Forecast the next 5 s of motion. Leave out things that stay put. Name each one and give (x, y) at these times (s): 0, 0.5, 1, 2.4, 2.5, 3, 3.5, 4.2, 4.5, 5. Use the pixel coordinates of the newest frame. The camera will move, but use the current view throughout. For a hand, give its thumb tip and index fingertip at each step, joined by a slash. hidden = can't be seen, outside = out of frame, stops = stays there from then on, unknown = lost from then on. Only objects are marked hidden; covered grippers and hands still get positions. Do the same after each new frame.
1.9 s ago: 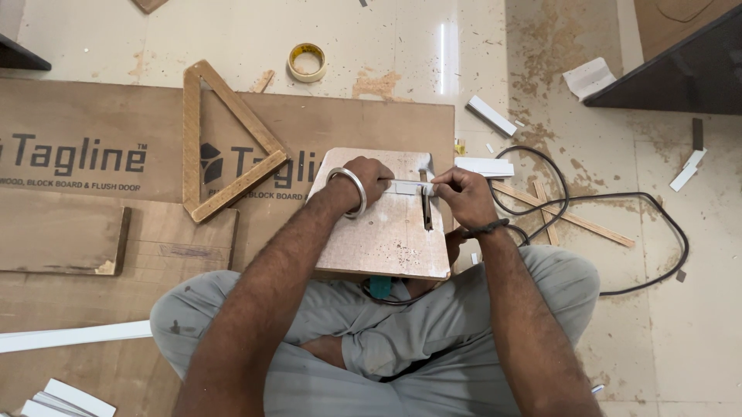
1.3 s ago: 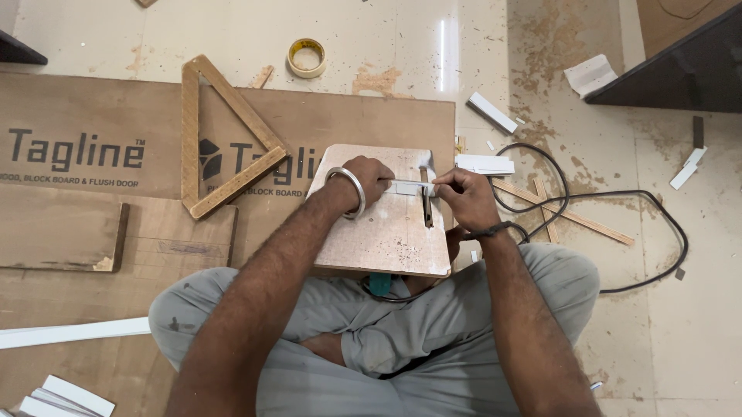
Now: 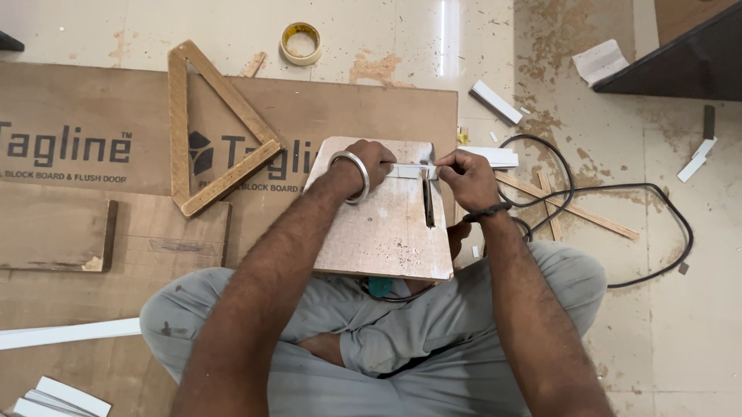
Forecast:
short white laminate strip stack: (412, 171) (412, 173) (411, 174) (410, 176) (411, 176) (410, 177) (402, 172) (411, 314) (406, 337) (439, 338)
left hand: (388, 168)/(393, 164) (389, 169)/(394, 167) (389, 169)/(393, 166) (390, 171)/(394, 170) (389, 172)/(393, 170) (389, 172)/(393, 169) (386, 169)/(390, 165) (375, 325)/(383, 314) (372, 346)/(377, 335) (347, 353)/(356, 336)
right hand: (439, 170)/(438, 168) (439, 171)/(437, 169) (440, 172)/(437, 170) (440, 175)/(438, 173) (441, 175)/(439, 173) (440, 175)/(437, 173) (469, 175)/(467, 162) (429, 301)/(429, 280) (435, 325)/(425, 319) (481, 323)/(470, 327)

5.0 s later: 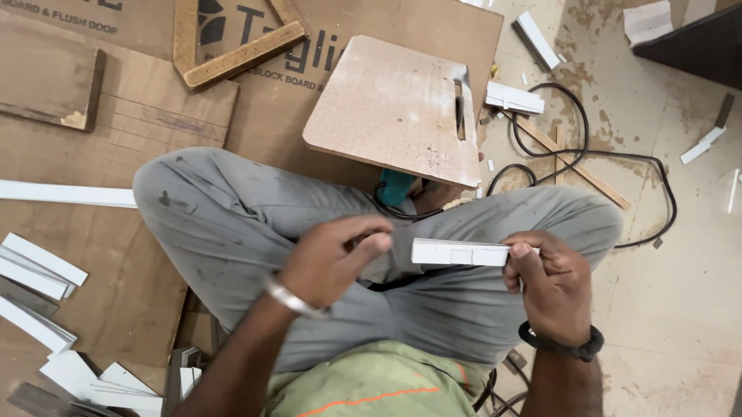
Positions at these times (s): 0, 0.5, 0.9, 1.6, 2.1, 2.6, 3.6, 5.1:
short white laminate strip stack: (470, 254) (492, 248) (524, 132) (479, 85) (477, 88) (471, 87) (473, 90) (474, 83)
left hand: (387, 246)/(391, 234) (465, 267)/(463, 216) (487, 126)/(495, 109) (452, 72)/(455, 70) (451, 75)/(453, 75) (452, 73)/(453, 75) (451, 78)/(453, 79) (452, 71)/(455, 73)
right hand: (520, 246)/(505, 249) (552, 239)/(534, 240) (586, 119)/(563, 132) (515, 79)/(508, 86) (500, 90)/(501, 91) (495, 90)/(494, 91) (497, 90)/(494, 94) (496, 86)/(495, 88)

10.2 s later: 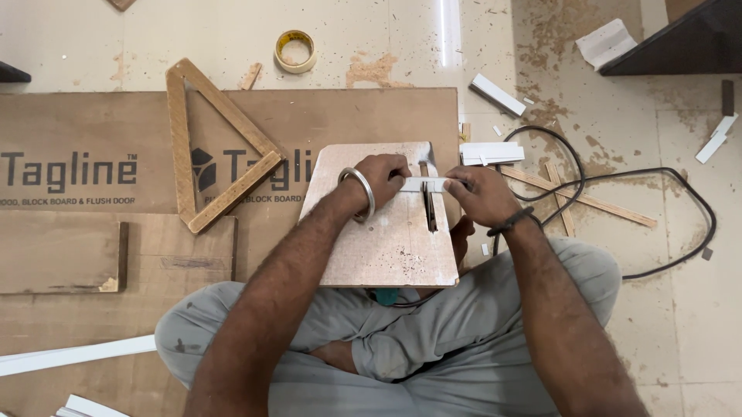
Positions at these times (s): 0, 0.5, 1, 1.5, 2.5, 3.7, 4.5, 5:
short white laminate strip stack: (423, 185) (423, 174) (423, 176) (422, 181) (423, 181) (424, 181) (421, 169) (420, 175)
left hand: (403, 181)/(404, 179) (401, 170)/(404, 168) (401, 173)/(404, 171) (401, 177)/(404, 176) (402, 177)/(404, 176) (402, 176)/(404, 174) (399, 166)/(401, 163) (400, 172)/(401, 169)
right hand: (447, 183)/(447, 181) (444, 173)/(446, 170) (446, 176)/(446, 173) (446, 179)/(446, 175) (446, 180)/(448, 175) (447, 179)/(447, 175) (443, 168)/(444, 165) (444, 174)/(443, 171)

